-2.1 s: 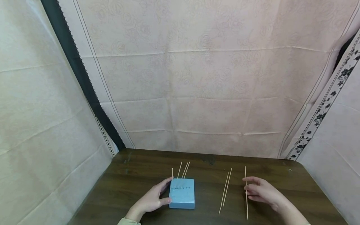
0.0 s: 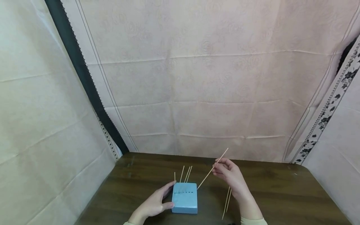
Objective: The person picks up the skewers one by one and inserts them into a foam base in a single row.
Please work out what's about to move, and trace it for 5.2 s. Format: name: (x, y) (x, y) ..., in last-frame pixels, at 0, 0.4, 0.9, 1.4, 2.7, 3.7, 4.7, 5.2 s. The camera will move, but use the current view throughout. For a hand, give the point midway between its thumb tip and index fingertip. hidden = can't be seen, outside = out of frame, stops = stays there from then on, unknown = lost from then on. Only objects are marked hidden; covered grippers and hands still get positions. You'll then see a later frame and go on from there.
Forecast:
thin wooden skewer: (213, 169) (210, 168) (205, 170) (201, 171) (198, 173) (195, 176) (192, 177) (192, 177)
right hand: (214, 163) (210, 163) (204, 167) (199, 170) (196, 172) (193, 175) stops

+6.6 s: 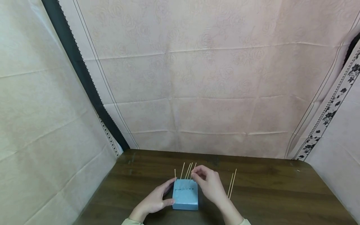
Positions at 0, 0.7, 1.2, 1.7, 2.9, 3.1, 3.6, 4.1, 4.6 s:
thin wooden skewer: (232, 188) (232, 188) (232, 188) (232, 188) (232, 192) (231, 192) (236, 195) (243, 201) (247, 203)
right hand: (190, 174) (192, 174) (208, 174) (231, 184) (235, 189) (236, 189) (236, 189) (242, 193) (246, 196)

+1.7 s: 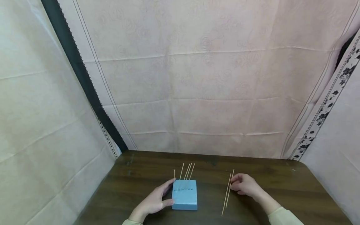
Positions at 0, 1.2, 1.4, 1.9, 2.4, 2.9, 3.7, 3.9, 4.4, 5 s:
thin wooden skewer: (229, 189) (231, 191) (231, 191) (235, 195) (243, 199) (247, 202) (249, 203) (250, 203) (250, 203) (252, 200)
right hand: (229, 183) (233, 188) (234, 188) (234, 189) (240, 193) (244, 195) (247, 196) (247, 196) (247, 196) (248, 191)

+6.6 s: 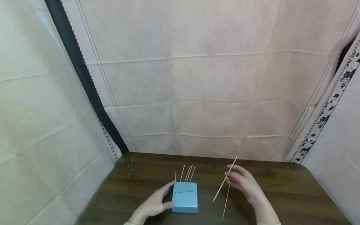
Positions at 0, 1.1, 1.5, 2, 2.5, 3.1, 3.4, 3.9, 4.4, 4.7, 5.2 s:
thin wooden skewer: (225, 179) (205, 172) (203, 173) (200, 175) (198, 176) (198, 176) (197, 177) (195, 178) stops
right hand: (226, 170) (203, 170) (201, 171) (198, 174) (195, 176) (198, 171) (197, 172) (194, 174) stops

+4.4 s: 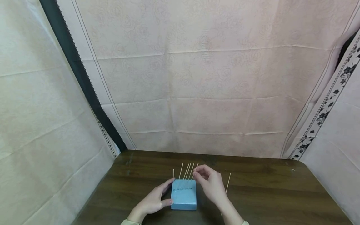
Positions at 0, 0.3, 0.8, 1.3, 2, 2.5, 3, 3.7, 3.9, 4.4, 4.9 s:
thin wooden skewer: (227, 189) (227, 189) (227, 189) (227, 189) (227, 189) (227, 189) (223, 194) (228, 197) (228, 197) (228, 195) (222, 188)
right hand: (192, 173) (192, 173) (191, 173) (191, 173) (197, 171) (221, 183) (225, 187) (227, 189) (227, 189) (228, 186) (224, 180)

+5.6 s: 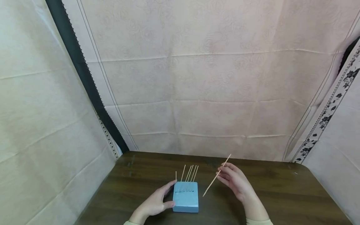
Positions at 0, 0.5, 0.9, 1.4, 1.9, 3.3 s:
thin wooden skewer: (217, 176) (212, 169) (212, 168) (207, 170) (205, 172) (199, 176)
right hand: (220, 167) (212, 164) (210, 164) (205, 167) (202, 170) (196, 178)

